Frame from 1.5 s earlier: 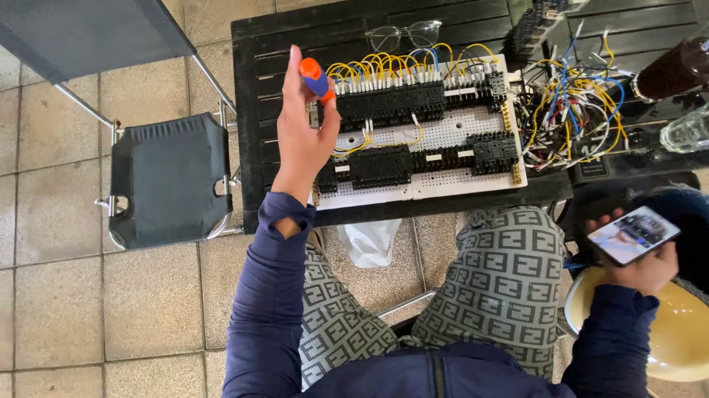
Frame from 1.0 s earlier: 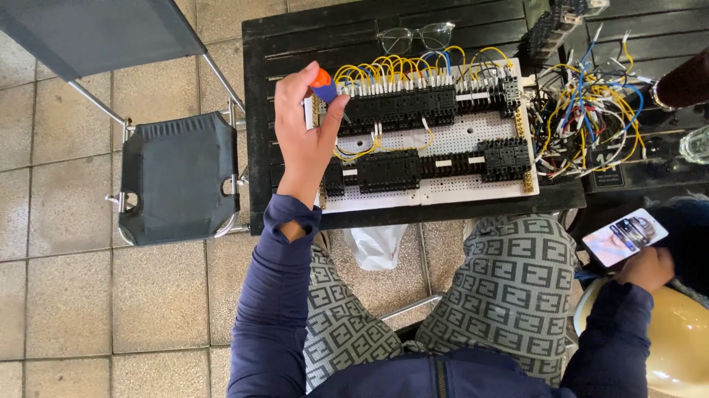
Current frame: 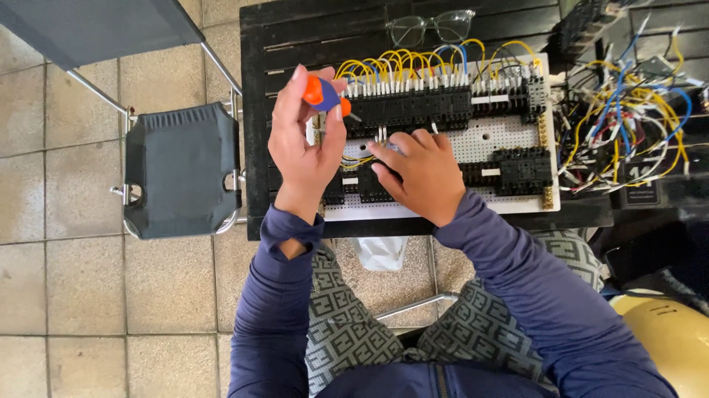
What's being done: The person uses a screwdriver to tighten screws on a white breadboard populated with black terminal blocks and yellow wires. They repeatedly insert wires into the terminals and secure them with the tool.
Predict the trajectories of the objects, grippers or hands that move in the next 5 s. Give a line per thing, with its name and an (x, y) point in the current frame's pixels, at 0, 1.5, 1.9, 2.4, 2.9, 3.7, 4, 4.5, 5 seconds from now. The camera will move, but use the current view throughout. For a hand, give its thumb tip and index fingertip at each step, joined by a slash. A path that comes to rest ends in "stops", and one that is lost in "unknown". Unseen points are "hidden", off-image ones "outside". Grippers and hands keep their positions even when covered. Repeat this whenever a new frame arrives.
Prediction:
orange and blue screwdriver: (330, 98) (365, 76) (348, 85) (347, 90) (357, 99) (364, 97) (366, 96) (364, 101) (355, 91)
left hand: (333, 111)/(307, 75) (373, 90)/(362, 38) (364, 92)/(345, 56) (360, 99)/(347, 61) (370, 100)/(358, 66) (369, 103)/(370, 56) (380, 97)/(370, 62) (384, 96)/(372, 71) (375, 97)/(360, 65)
right hand: (375, 167)/(372, 145) (377, 170)/(373, 148) (378, 169)/(372, 147) (379, 169)/(373, 145) (381, 166)/(377, 142) (383, 166)/(378, 143) (374, 175)/(375, 152) (469, 358)/(485, 279) (495, 382)/outside

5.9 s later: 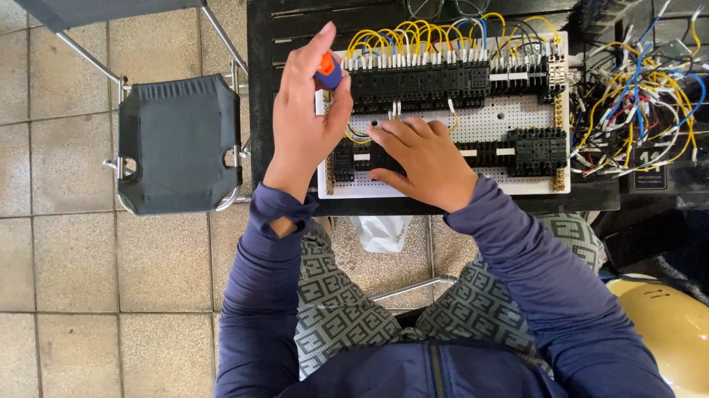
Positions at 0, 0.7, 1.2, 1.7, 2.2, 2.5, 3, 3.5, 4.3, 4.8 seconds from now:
orange and blue screwdriver: (329, 72) (325, 81) (333, 90) (299, 67) (298, 70) (308, 70) stops
short black wire with white ferrules: hidden (664, 59) outside (395, 120) (367, 121) (368, 128) (366, 131) (364, 131) stops
left hand: (344, 77)/(328, 33) (329, 78)/(299, 41) (335, 87)/(320, 60) (308, 66)/(277, 31) (318, 74)/(292, 40) (325, 73)/(304, 39) (328, 71)/(306, 39) stops
right hand: (373, 173)/(372, 129) (658, 61)/(665, 57) outside (411, 126)/(401, 110) (367, 121)/(368, 122) (364, 123)/(373, 141) (356, 121)/(364, 135) stops

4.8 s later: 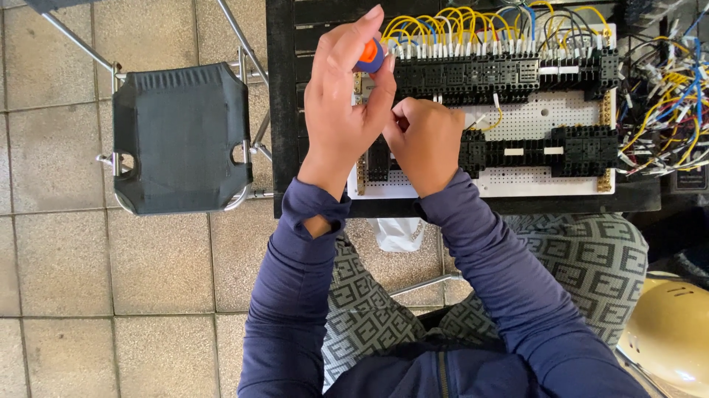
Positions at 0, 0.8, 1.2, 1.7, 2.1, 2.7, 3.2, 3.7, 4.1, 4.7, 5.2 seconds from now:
orange and blue screwdriver: (371, 56) (416, 68) (396, 62) (385, 48) (396, 59) (393, 65) (400, 62) (399, 52) (410, 58) (412, 54) (407, 60)
short black wire with white ferrules: (400, 122) (468, 128) (472, 126) (472, 126) (471, 128) (472, 127) (472, 123) (453, 111) (448, 115) (424, 131) (437, 121)
left hand: (388, 58)/(373, 20) (410, 72)/(431, 31) (412, 52)/(422, 14) (393, 50)/(397, 5) (402, 58)/(411, 8) (402, 54)/(410, 14) (406, 61)/(417, 16) (412, 60)/(406, 13) (418, 65)/(415, 21) (419, 62)/(423, 19) (415, 66)/(406, 29)
right hand: (392, 118)/(403, 132) (405, 122)/(407, 132) (395, 122)/(406, 134) (393, 116)/(405, 135) (400, 121)/(409, 134) (399, 115)/(403, 126) (394, 115)/(403, 126) (475, 110)/(473, 112) (479, 103)/(500, 103) (461, 113)/(466, 135) (481, 97)/(480, 109)

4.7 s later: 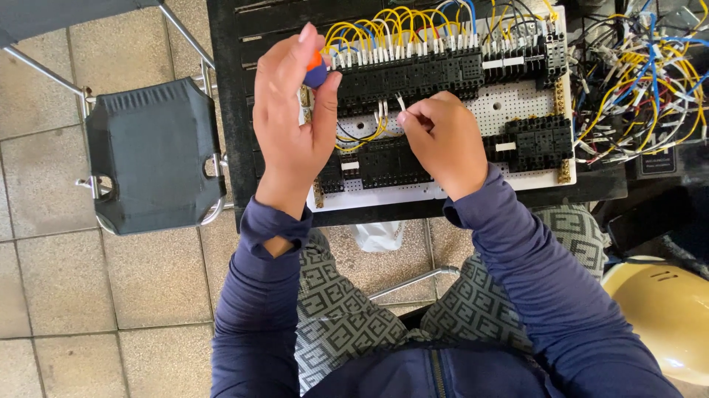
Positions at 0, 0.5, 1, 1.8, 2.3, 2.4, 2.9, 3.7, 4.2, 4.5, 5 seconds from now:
orange and blue screwdriver: (316, 72) (309, 79) (319, 90) (371, 140) (330, 126) (342, 132) (344, 121) (344, 116) (350, 117) (348, 118) (337, 144)
short black wire with white ferrules: (371, 137) (377, 128) (381, 121) (399, 129) (393, 135) (396, 134) (390, 134) (394, 134) (394, 135) (389, 136) (387, 115)
left hand: (330, 77)/(313, 38) (325, 82)/(292, 51) (343, 105)/(307, 59) (388, 149)/(372, 110) (342, 127)/(307, 93) (357, 134)/(329, 101) (361, 123)/(335, 92) (365, 121)/(339, 88) (371, 119)/(348, 87) (369, 124)/(346, 88) (358, 149)/(344, 121)
right hand: (406, 116)/(414, 138) (417, 99)/(419, 112) (423, 98)/(422, 108) (419, 99)/(414, 111) (407, 114)/(408, 123) (410, 115)/(416, 131) (409, 115)/(413, 130) (413, 116)/(422, 129) (410, 121)/(420, 133) (404, 118)/(419, 129) (433, 84)/(437, 96)

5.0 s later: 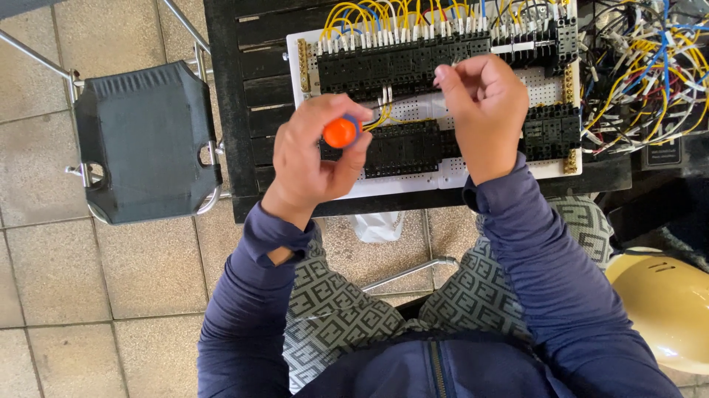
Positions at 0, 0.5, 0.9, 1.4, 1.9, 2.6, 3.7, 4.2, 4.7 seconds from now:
orange and blue screwdriver: (343, 130) (299, 89) (304, 74) (328, 90) (349, 104) (358, 98) (376, 96) (382, 98) (359, 99)
short black wire with white ferrules: (393, 102) (377, 117) (363, 127) (378, 125) (394, 121) (395, 119) (400, 118) (401, 117) (391, 121)
left hand: (365, 136)/(352, 106) (293, 87)/(272, 50) (276, 67)/(282, 66) (336, 85)/(308, 64) (366, 107)/(346, 86) (376, 109)/(364, 75) (395, 111)/(381, 71) (401, 112)/(388, 73) (362, 116)/(343, 63)
right hand: (441, 69)/(446, 82) (418, 78)/(426, 79) (393, 93)/(406, 101) (413, 115)/(419, 119) (411, 107)/(415, 98) (409, 106)/(412, 95) (417, 106)/(435, 86) (414, 109)/(427, 77) (408, 106)/(430, 78)

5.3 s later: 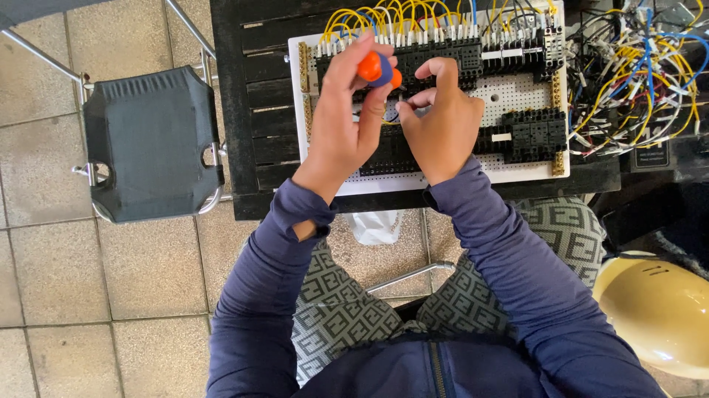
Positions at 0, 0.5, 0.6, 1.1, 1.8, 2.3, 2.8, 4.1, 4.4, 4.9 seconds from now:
orange and blue screwdriver: (378, 71) (378, 66) (384, 67) (420, 45) (406, 60) (403, 60) (410, 62) (379, 62) (325, 91) (247, 109)
short black wire with white ferrules: (389, 121) (396, 123) (398, 123) hidden hidden hidden hidden (469, 138) stops
left hand: (381, 88)/(372, 43) (382, 83)/(377, 36) (386, 83)/(386, 39) (419, 58)/(433, 10) (395, 57)/(423, 23) (408, 65)/(420, 28) (411, 70)/(427, 28) (388, 74)/(362, 35) (338, 99)/(308, 72) (248, 116)/(212, 101)
right hand: (404, 108)/(423, 81) (403, 108)/(420, 79) (403, 108)/(420, 79) (407, 98)/(421, 77) (362, 149)/(386, 121) (347, 166)/(362, 132) (352, 167)/(362, 129) (674, 48)/(679, 40) (631, 76)/(650, 77) (679, 42)/(684, 37)

